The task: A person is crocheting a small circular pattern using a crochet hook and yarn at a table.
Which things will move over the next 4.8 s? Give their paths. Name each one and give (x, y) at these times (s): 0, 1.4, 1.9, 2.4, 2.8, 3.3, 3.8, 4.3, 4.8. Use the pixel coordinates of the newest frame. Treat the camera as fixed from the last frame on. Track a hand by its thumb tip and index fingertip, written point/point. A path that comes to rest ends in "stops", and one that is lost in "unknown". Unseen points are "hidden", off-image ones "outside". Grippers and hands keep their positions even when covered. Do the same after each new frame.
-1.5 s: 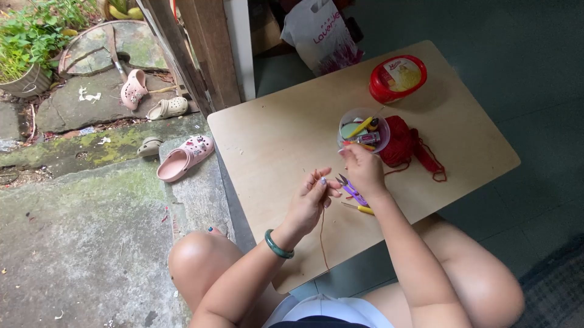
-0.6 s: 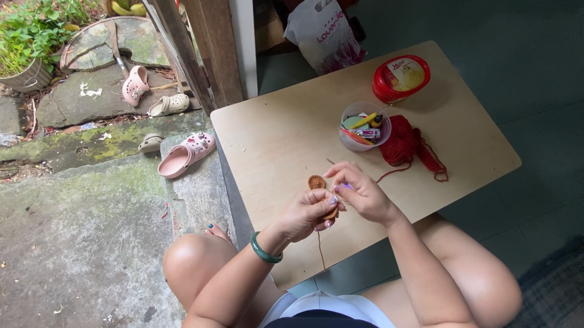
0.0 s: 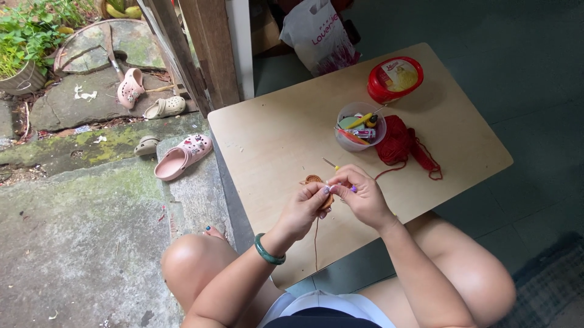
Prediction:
small brown crocheted circle: (326, 202) (333, 194) (334, 191) (335, 198) (344, 183) (354, 183) (356, 187) (360, 200) (343, 177)
small brown crocheted circle: (313, 180) (313, 180) (313, 180) (313, 180) (313, 180) (320, 185) (322, 175) (325, 183) (331, 173)
left hand: (328, 188)/(334, 190) (330, 186)/(332, 188) (331, 189)/(331, 183) (332, 189)/(333, 191) (314, 182)/(316, 182) (319, 196)/(315, 187) (316, 175)/(315, 176) (315, 179)/(316, 182) (324, 168)/(327, 169)
right hand: (330, 187)/(328, 184) (335, 200)/(333, 196) (335, 192)/(328, 193) (343, 190)/(335, 200) (350, 181)/(348, 180) (359, 177)/(358, 180) (361, 182)/(360, 185) (369, 192)/(372, 204) (341, 169)/(346, 175)

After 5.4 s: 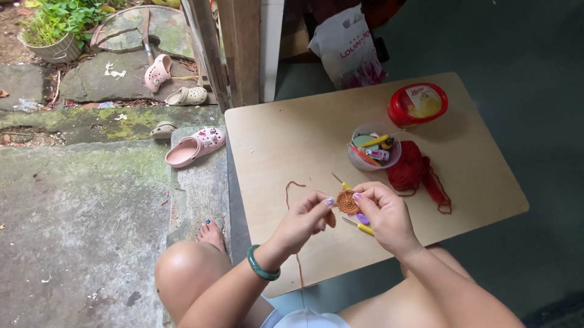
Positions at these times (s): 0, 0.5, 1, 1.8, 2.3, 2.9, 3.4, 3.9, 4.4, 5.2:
small brown crocheted circle: (348, 201) (331, 213) (328, 219) (326, 224) (347, 199) (338, 203) (343, 202) (329, 217) (329, 215) (326, 221)
small brown crocheted circle: (330, 218) (328, 216) hidden hidden (325, 204) (323, 212) (328, 211) (328, 213) (331, 211) (308, 202)
left hand: (329, 201)/(334, 203) (325, 209)/(326, 214) (322, 214)/(329, 221) (317, 213)/(321, 223) (308, 214)/(315, 193) (319, 211)/(321, 203) (324, 220)/(327, 204) (318, 220)/(324, 225) (320, 212)/(318, 214) (318, 208)/(318, 211)
right hand: (355, 197)/(355, 207) (340, 214)/(339, 204) (332, 212)/(332, 217) (335, 221)/(324, 211) (350, 201)/(358, 186) (335, 215)/(330, 209) (338, 211)/(341, 210) (340, 215)/(325, 217) (329, 217)/(326, 216) (330, 224)/(326, 226)

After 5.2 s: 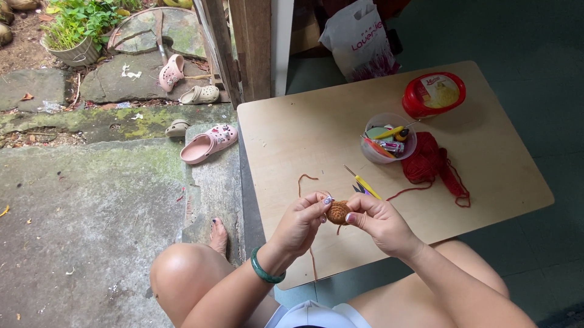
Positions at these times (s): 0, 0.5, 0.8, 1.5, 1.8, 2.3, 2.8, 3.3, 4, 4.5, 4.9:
small brown crocheted circle: (339, 212) (349, 198) (344, 201) (339, 206) (345, 210) (343, 212) (343, 211) (333, 202) (339, 206) stops
small brown crocheted circle: (321, 193) (308, 187) (322, 191) (335, 197) (341, 203) (342, 205) (337, 201) (332, 196) (335, 197) (337, 198) hidden
left hand: (331, 200)/(331, 203) (295, 177)/(308, 176) (310, 184)/(313, 188) (329, 204)/(322, 188) (337, 209)/(331, 189) (334, 207)/(338, 204) (337, 204)/(338, 207) (321, 194)/(327, 196) (332, 197)/(334, 199) (329, 199)/(331, 194) (338, 203)/(338, 197)
right hand: (343, 215)/(339, 218) (351, 208)/(359, 175) (349, 211)/(351, 205) (355, 217)/(352, 206) (340, 222)/(343, 198) (353, 201)/(343, 204) (349, 204)/(340, 208) (339, 214)/(341, 197) (352, 195)/(346, 200) (349, 200)/(347, 200) (340, 207)/(339, 196)

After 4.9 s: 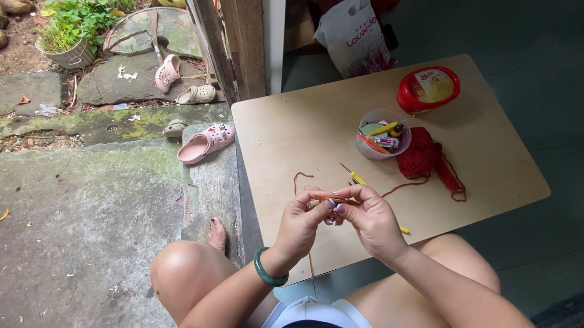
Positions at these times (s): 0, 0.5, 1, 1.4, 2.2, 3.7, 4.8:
small brown crocheted circle: (338, 201) (340, 202) (345, 208) (348, 217) (343, 207) (347, 216) (354, 255)
left hand: (334, 201)/(334, 195) (334, 206)/(332, 198) (333, 210)/(334, 204) (337, 221)/(338, 211) (336, 193)/(334, 200) (349, 221)/(342, 208) (337, 255)/(334, 262)
right hand: (336, 204)/(335, 194) (344, 203)/(343, 198) (346, 212)/(348, 206) (352, 223)/(357, 215) (351, 192)/(348, 204) (353, 223)/(349, 212) (361, 264)/(370, 263)

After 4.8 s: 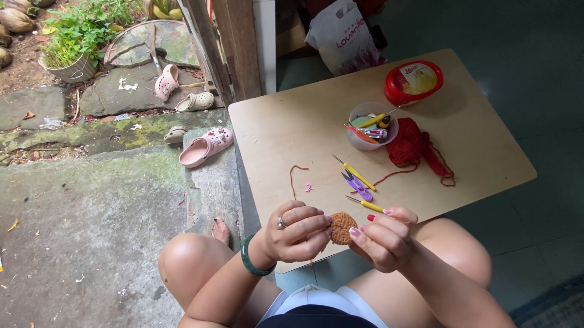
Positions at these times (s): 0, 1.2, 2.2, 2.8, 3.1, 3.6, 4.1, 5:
small brown crocheted circle: (342, 228) (357, 183) (337, 194) (338, 195) (338, 198) (339, 198) (339, 201) (344, 199)
left hand: (327, 228)/(324, 234) (337, 200)/(341, 203) (334, 192)/(332, 188) (334, 193)/(331, 189) (335, 199)/(331, 192) (341, 206)/(338, 191) (339, 203)/(339, 193) (332, 194)/(337, 187)
right hand: (350, 237)/(357, 235) (365, 194)/(361, 172) (338, 199)/(337, 192) (342, 194)/(339, 188) (344, 202)/(340, 192) (347, 205)/(347, 197) (345, 205)/(347, 201) (353, 193)/(352, 185)

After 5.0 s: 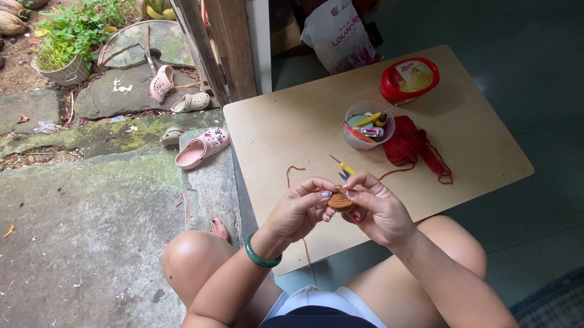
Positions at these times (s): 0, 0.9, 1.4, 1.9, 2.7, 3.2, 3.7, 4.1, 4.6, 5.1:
small brown crocheted circle: (340, 200) (345, 191) (347, 190) (339, 186) (345, 189) (359, 192) (357, 181) stops
small brown crocheted circle: (342, 208) (345, 196) hidden hidden (341, 196) (331, 183) (331, 181) (333, 178) (332, 177) (329, 174)
left hand: (328, 195)/(333, 187) (349, 202)/(343, 182) (342, 193)/(342, 185) (332, 180)/(332, 180) (333, 194)/(335, 186) (320, 179)/(320, 183) (321, 177)/(319, 183) (322, 173)/(321, 177) (321, 172)/(321, 176) (317, 171)/(318, 174)
right hand: (350, 193)/(348, 186) (355, 190)/(352, 183) (352, 189)/(351, 189) (339, 189)/(339, 186) (348, 198)/(350, 192) (362, 201)/(368, 199) (358, 191)/(369, 179) (354, 191)/(367, 170) (351, 193)/(362, 170) (351, 191)/(361, 168)

